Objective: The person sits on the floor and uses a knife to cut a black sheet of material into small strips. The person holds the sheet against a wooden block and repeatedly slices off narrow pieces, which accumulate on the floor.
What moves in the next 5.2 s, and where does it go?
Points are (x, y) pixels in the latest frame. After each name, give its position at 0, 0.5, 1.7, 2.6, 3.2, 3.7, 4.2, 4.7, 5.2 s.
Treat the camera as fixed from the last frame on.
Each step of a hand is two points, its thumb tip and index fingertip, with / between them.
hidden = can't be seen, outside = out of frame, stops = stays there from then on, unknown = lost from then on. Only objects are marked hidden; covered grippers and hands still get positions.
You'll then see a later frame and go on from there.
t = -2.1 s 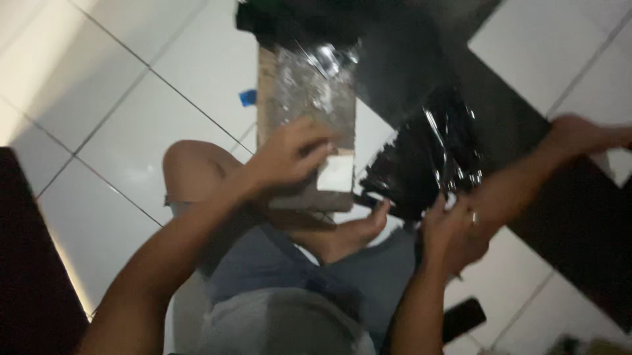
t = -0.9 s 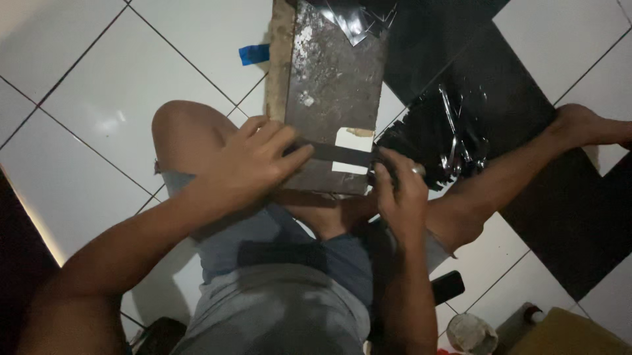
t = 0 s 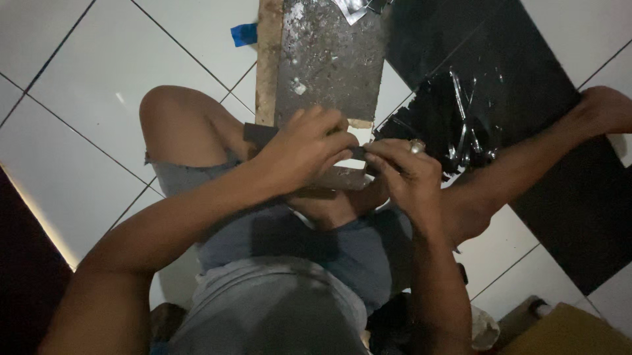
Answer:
black plastic strip: (306, 144) (305, 146) (348, 160) (371, 154) hidden hidden hidden hidden hidden
black plastic strip: hidden hidden hidden hidden hidden (301, 141) (301, 143) (301, 146) (318, 163)
left hand: (347, 159)/(353, 145) (330, 166)/(350, 152) (339, 161)/(355, 156) (349, 168)/(363, 151) (365, 166)/(377, 145) (316, 160)/(339, 138) (333, 167)/(348, 152) (335, 201)/(348, 156) (345, 187)/(359, 156)
right hand: (372, 157)/(370, 145) (378, 169)/(368, 155) (388, 136)/(384, 146) (393, 124)/(390, 137) (473, 178)/(473, 177) (374, 171)/(374, 161) (366, 166)/(364, 148) (370, 180)/(364, 157) (381, 155)/(378, 157)

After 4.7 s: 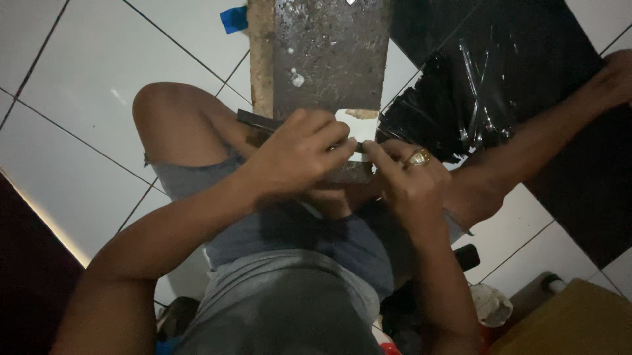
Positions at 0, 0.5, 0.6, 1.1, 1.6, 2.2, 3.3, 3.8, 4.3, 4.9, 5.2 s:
black plastic strip: (301, 133) (320, 151) (322, 151) (340, 150) (351, 150) (362, 149) (381, 131) (423, 154) (420, 151) hidden hidden
left hand: (339, 190)/(352, 142) (349, 175)/(363, 141) (356, 169)/(364, 140) (333, 164)/(355, 146) (336, 159)/(359, 146) (339, 158)/(361, 146) (341, 157)/(376, 141) (346, 83)/(358, 58) outside (322, 140)/(336, 119) (346, 139)/(354, 119)
right hand: (375, 166)/(368, 142) (386, 139)/(383, 141) (382, 135)/(379, 141) (385, 130)/(380, 141) (386, 121)/(382, 135) (388, 112)/(384, 125) (404, 107)/(403, 116) (490, 138)/(494, 136) (460, 150)/(464, 145) (387, 131)/(390, 112) (367, 137)/(370, 119)

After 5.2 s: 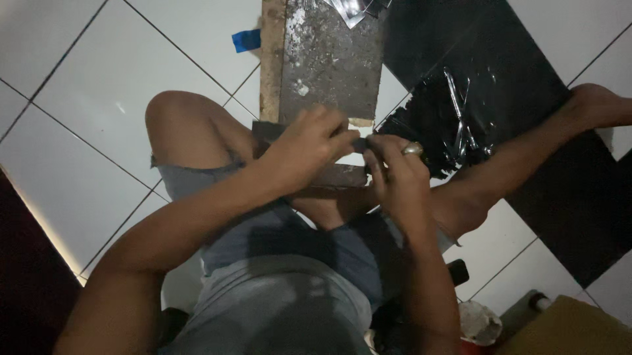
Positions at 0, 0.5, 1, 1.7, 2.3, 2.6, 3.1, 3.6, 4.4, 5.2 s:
black plastic strip: (312, 137) (311, 143) (324, 154) (352, 154) (360, 157) (370, 156) (379, 142) (423, 152) hidden hidden
black plastic strip: hidden hidden hidden hidden hidden hidden hidden hidden (318, 138) (305, 138)
left hand: (347, 153)/(355, 135) (335, 170)/(350, 149) (347, 189)/(359, 149) (332, 162)/(351, 152) (340, 159)/(360, 152) (345, 161)/(366, 152) (357, 166)/(370, 148) (360, 161)/(377, 145) (330, 161)/(346, 143) (337, 164)/(353, 148)
right hand: (366, 152)/(370, 135) (380, 168)/(369, 150) (383, 148)/(379, 147) (385, 135)/(379, 147) (387, 130)/(383, 141) (389, 126)/(385, 137) (394, 123)/(392, 131) (483, 152)/(479, 154) (376, 153)/(377, 140) (377, 167)/(368, 149)

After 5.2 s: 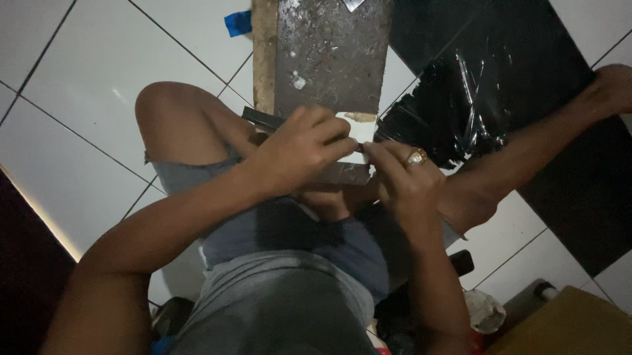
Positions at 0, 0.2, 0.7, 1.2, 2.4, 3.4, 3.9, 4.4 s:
black plastic strip: (302, 131) (305, 131) (323, 145) (349, 145) (366, 148) (412, 126) (420, 146) (418, 143)
left hand: (337, 158)/(353, 141) (335, 168)/(352, 145) (355, 170)/(361, 139) (340, 153)/(359, 142) (343, 153)/(365, 141) (354, 144)/(385, 121) outside unknown
right hand: (379, 161)/(370, 143) (378, 169)/(372, 146) (381, 128)/(378, 136) (385, 124)/(379, 136) (383, 110)/(381, 122) (471, 122)/(469, 126) (457, 155)/(466, 149) (455, 150)/(461, 144)

